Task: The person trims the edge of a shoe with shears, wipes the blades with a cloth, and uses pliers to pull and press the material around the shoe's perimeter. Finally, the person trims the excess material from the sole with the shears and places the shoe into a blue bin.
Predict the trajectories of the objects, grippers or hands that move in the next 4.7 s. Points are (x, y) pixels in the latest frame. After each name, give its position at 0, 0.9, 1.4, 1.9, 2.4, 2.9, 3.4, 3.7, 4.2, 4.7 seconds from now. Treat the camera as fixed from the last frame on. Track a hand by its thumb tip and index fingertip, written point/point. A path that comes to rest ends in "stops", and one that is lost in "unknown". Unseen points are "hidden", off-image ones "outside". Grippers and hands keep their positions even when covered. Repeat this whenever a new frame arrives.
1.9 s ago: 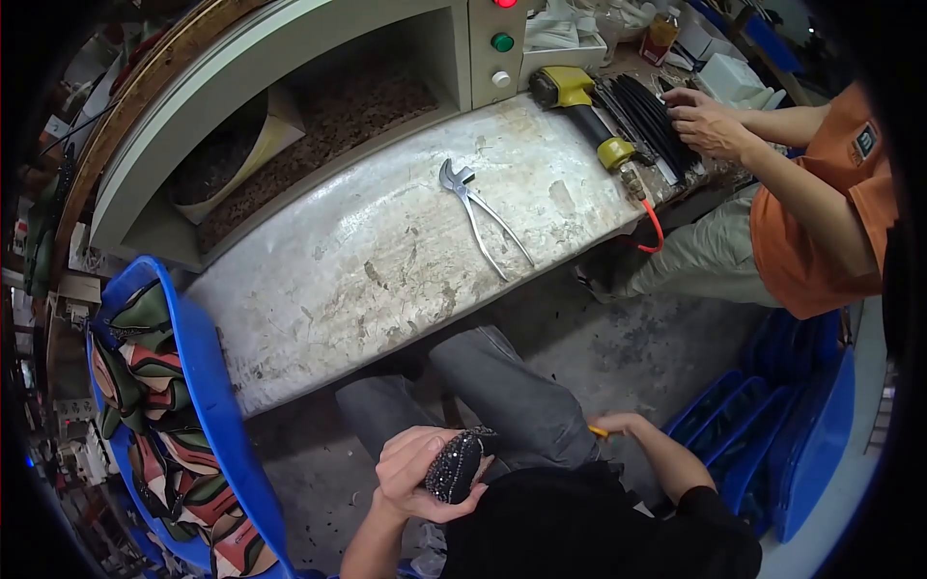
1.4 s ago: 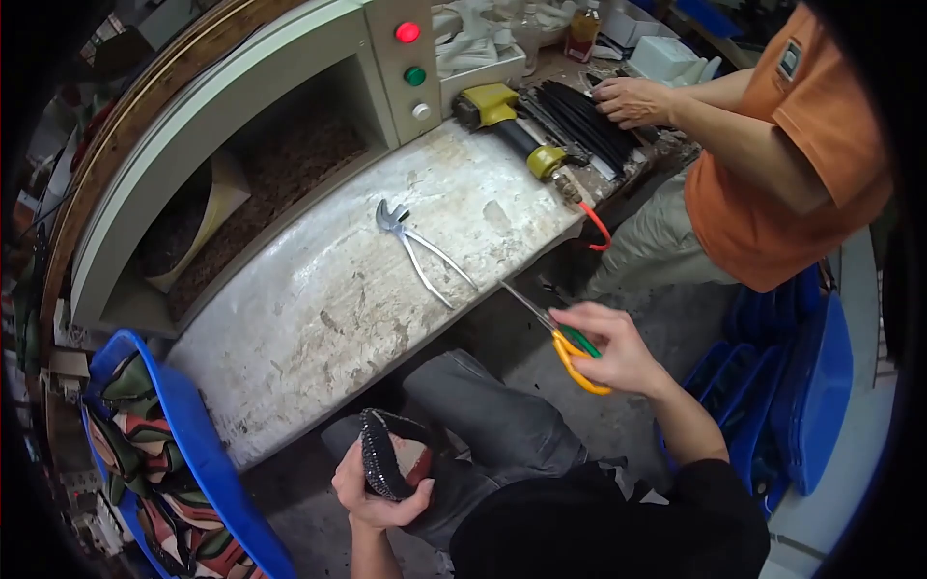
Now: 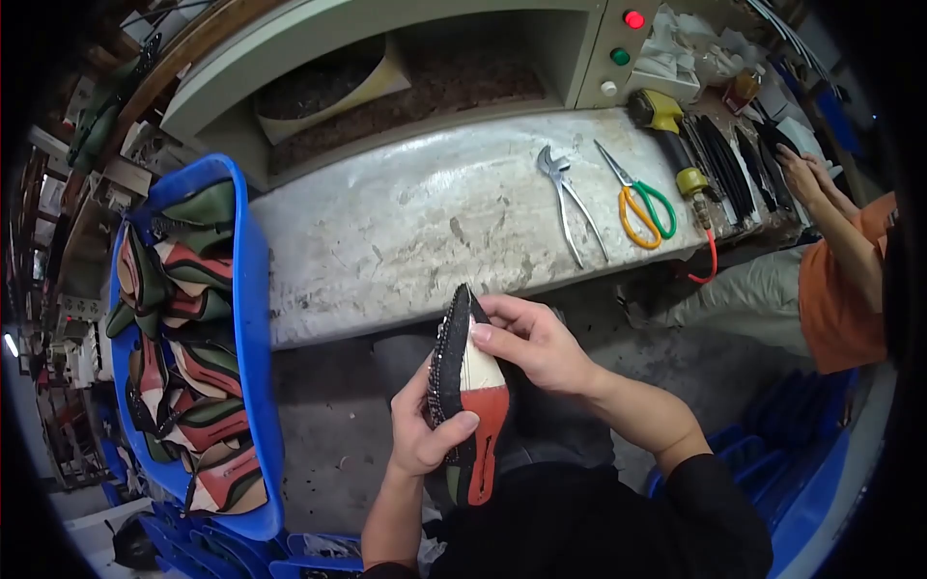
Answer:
green-lasted shoe with black rhinestone upper: (469, 394) (403, 446) (305, 374) (121, 49) (86, 110) (115, 107) (133, 65) stops
silver lasting pliers: (568, 198) (568, 198) (568, 198) (568, 198) (568, 198) (568, 198) (578, 197) (562, 180) stops
left hand: (469, 423)/(462, 354) (350, 495)/(377, 428) (305, 478)/(283, 413) (97, 88)/(98, 72) (74, 153)/(72, 136) (118, 90)/(110, 86) (143, 381)/(122, 343) (132, 359)/(116, 342) (121, 235)/(114, 238) (95, 255)/(96, 249)
right hand: (475, 354)/(453, 315) (438, 428)/(386, 350) (485, 256)/(482, 241) (483, 269)/(477, 262) (481, 271)/(477, 266) (583, 249)/(584, 236) (564, 222)/(581, 191) (566, 195)/(566, 173) stops

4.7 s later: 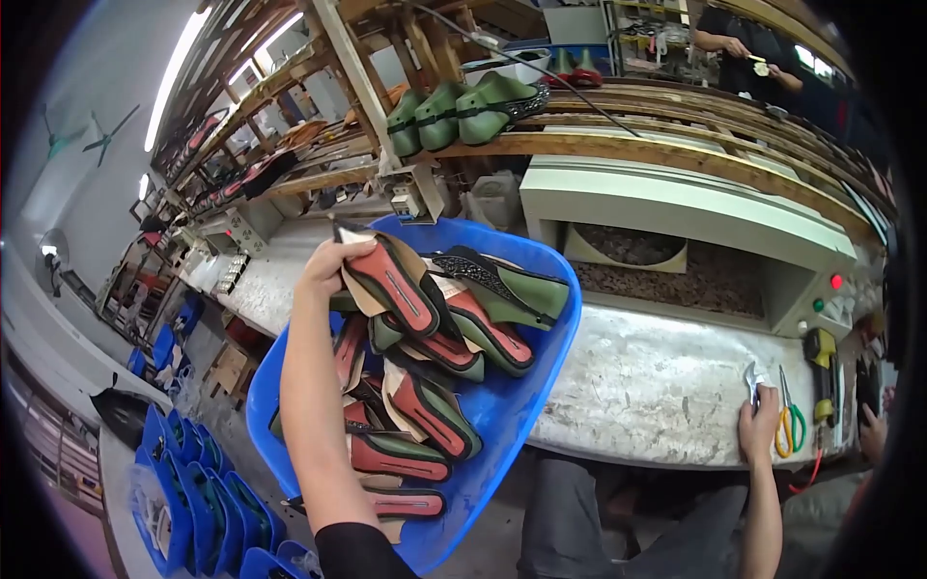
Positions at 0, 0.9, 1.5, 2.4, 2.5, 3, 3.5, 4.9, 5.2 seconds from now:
silver lasting pliers: (753, 394) (778, 502) (727, 490) (735, 501) (731, 506) (731, 487) (724, 474) stops
green-lasted shoe with black rhinestone upper and loose tan lining: (388, 279) (705, 447) (719, 451) (715, 453) (716, 452) (711, 447) (736, 430) stops
left hand: (368, 248)/(366, 242) (700, 454)/(680, 422) (703, 470)/(731, 446) (702, 470)/(729, 438) (701, 470)/(730, 438) (686, 460)/(710, 425) (704, 458)/(724, 426) (716, 451)/(715, 432) (715, 452)/(716, 429)
right hand: (750, 407)/(755, 390) (769, 507)/(762, 502) (723, 505)/(723, 502) (723, 515)/(726, 506) (721, 503)/(727, 493) (714, 498)/(717, 494) (716, 494)/(721, 489) (711, 490)/(722, 484) (716, 490)/(725, 482)

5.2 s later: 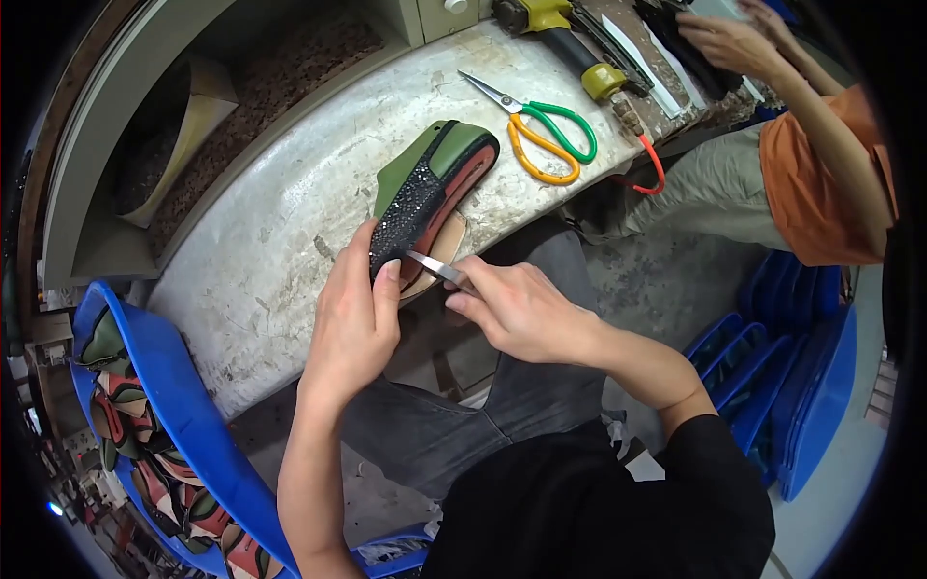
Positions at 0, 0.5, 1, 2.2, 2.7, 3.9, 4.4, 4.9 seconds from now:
silver lasting pliers: (446, 274) (486, 283) (414, 245) (438, 296) (420, 286) (425, 265) (437, 242) (443, 295)
green-lasted shoe with black rhinestone upper and loose tan lining: (429, 195) (420, 199) (401, 202) (421, 206) (421, 201) (391, 205) (398, 204) (398, 217)
left hand: (390, 268)/(376, 229) (392, 267)/(371, 237) (382, 272)/(360, 229) (371, 285)/(361, 247) (375, 280)/(368, 242) (365, 298)/(350, 252) (369, 301)/(349, 257) (367, 313)/(353, 268)
right hand: (460, 303)/(466, 283) (477, 333)/(484, 312) (413, 270)/(401, 243) (442, 331)/(444, 328) (434, 312)/(444, 294) (416, 288)/(401, 266) (424, 291)/(415, 267) (425, 310)/(417, 287)

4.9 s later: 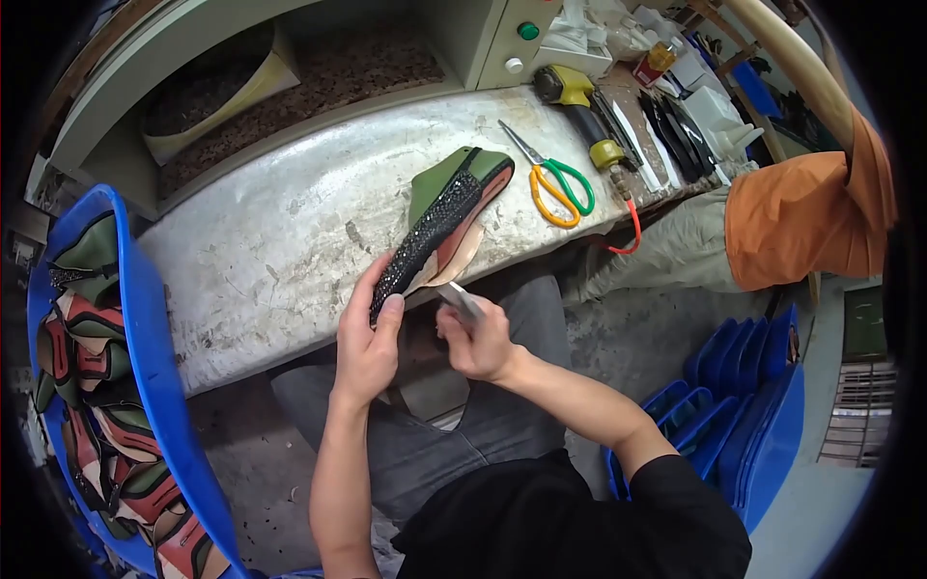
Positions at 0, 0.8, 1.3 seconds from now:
silver lasting pliers: (462, 301) (458, 252) (541, 240)
green-lasted shoe with black rhinestone upper and loose tan lining: (445, 224) (448, 218) (405, 309)
left hand: (397, 301)/(391, 260) (400, 290)/(387, 260) (273, 393)/(300, 332)
right hand: (441, 313)/(442, 289) (461, 281)/(465, 263) (508, 274)/(512, 245)

